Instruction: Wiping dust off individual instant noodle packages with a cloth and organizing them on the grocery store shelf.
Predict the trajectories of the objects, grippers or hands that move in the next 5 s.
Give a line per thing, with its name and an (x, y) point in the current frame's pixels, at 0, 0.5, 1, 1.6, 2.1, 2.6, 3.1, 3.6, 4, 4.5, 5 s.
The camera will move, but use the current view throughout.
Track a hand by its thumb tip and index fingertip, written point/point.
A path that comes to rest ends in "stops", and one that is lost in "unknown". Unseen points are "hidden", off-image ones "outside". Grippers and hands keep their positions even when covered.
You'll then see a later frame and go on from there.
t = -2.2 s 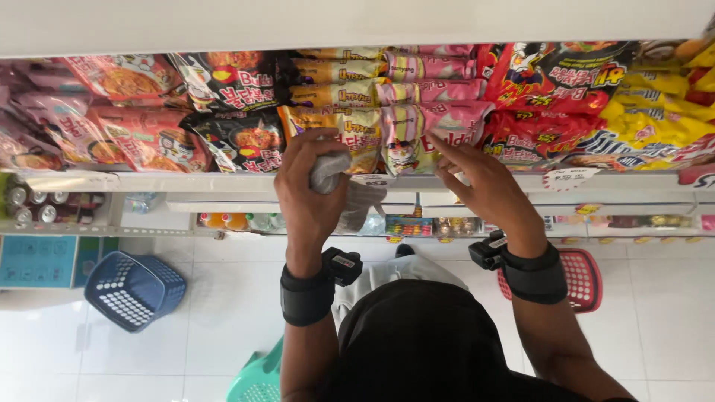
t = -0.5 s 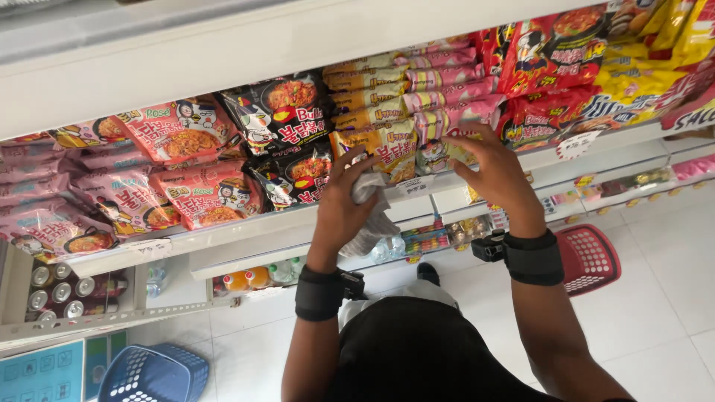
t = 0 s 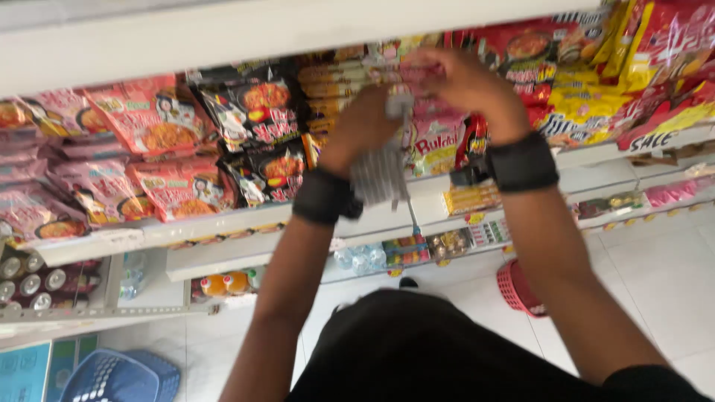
gray striped cloth: (380, 162) (378, 84) (380, 69) (345, 145) (343, 180) (337, 203) (323, 192) (409, 212) (443, 212) (441, 206) (428, 222)
pink Buldak noodle pack: hidden hidden hidden (371, 71) (364, 93) (385, 124) (423, 153) (433, 199) (483, 202) (512, 197) (485, 235)
left hand: (401, 119)/(393, 80) outside outside (341, 136)/(335, 100) (341, 172)/(330, 134) (333, 193)/(321, 150) (296, 168)/(313, 168) (355, 219)/(398, 178) (433, 208)/(405, 179) (406, 210)/(401, 200) (412, 211)/(388, 178)
right hand: (418, 83)/(408, 60) outside outside (400, 44)/(392, 26) (371, 103)/(396, 43) (396, 137)/(416, 104) (435, 163)/(452, 130) (423, 219)/(421, 180) (475, 229)/(474, 182) (531, 214)/(537, 175) (498, 254)/(489, 208)

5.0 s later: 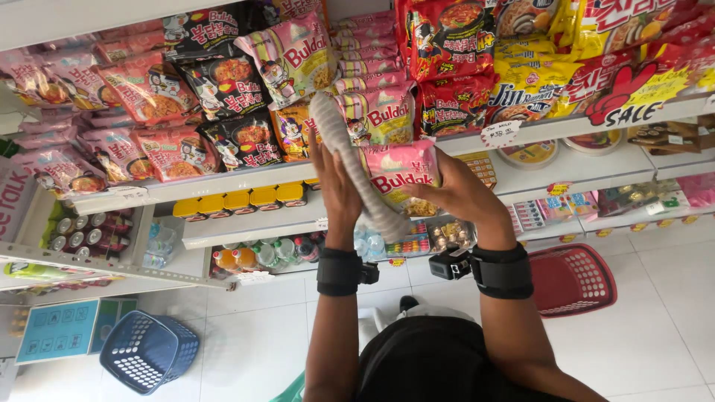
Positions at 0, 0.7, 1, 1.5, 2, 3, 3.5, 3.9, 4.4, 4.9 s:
gray striped cloth: (355, 170) (355, 174) (361, 179) (326, 179) (308, 200) (311, 172) (301, 179) (289, 183) (292, 191) (291, 166)
pink Buldak noodle pack: (398, 179) (395, 179) (400, 149) (345, 142) (317, 162) (338, 160) (347, 159) (320, 165) (307, 172) (330, 144)
left hand: (334, 155)/(322, 131) (354, 182)/(311, 153) (358, 184)/(345, 174) (312, 210)/(329, 163) (299, 184)/(297, 163) (294, 180)/(288, 153) (284, 187)/(279, 164) (274, 183)/(278, 173) (298, 217)/(299, 162) (294, 184)/(286, 157)
right hand: (404, 192)/(406, 156) (386, 191)/(387, 155) (396, 175)/(411, 139) (348, 156)/(353, 119) (321, 168)/(330, 138) (332, 156)/(327, 151) (338, 157)/(339, 155) (345, 138)/(349, 143) (316, 142)/(322, 146) (344, 144)/(343, 135)

